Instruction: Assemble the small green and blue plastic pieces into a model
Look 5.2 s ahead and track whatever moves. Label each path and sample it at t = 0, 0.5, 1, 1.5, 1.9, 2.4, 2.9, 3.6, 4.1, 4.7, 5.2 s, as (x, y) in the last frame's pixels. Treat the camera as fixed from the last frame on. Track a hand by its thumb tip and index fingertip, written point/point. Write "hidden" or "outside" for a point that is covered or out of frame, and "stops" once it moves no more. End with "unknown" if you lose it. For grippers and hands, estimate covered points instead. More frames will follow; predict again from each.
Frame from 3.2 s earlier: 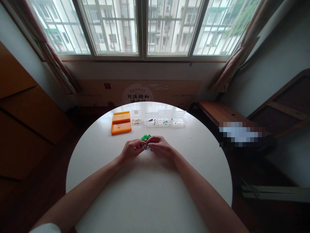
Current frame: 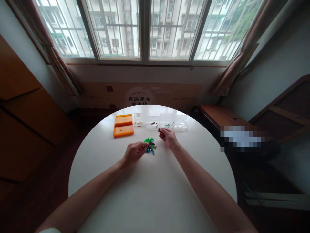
right hand: (160, 128)/(161, 129) (158, 127)/(157, 126) (156, 140)/(154, 139) (156, 142)/(151, 139) (157, 141)/(153, 140) (157, 142)/(155, 142) (158, 142)/(156, 143) (154, 142)/(153, 142) (152, 148)/(149, 147) stops

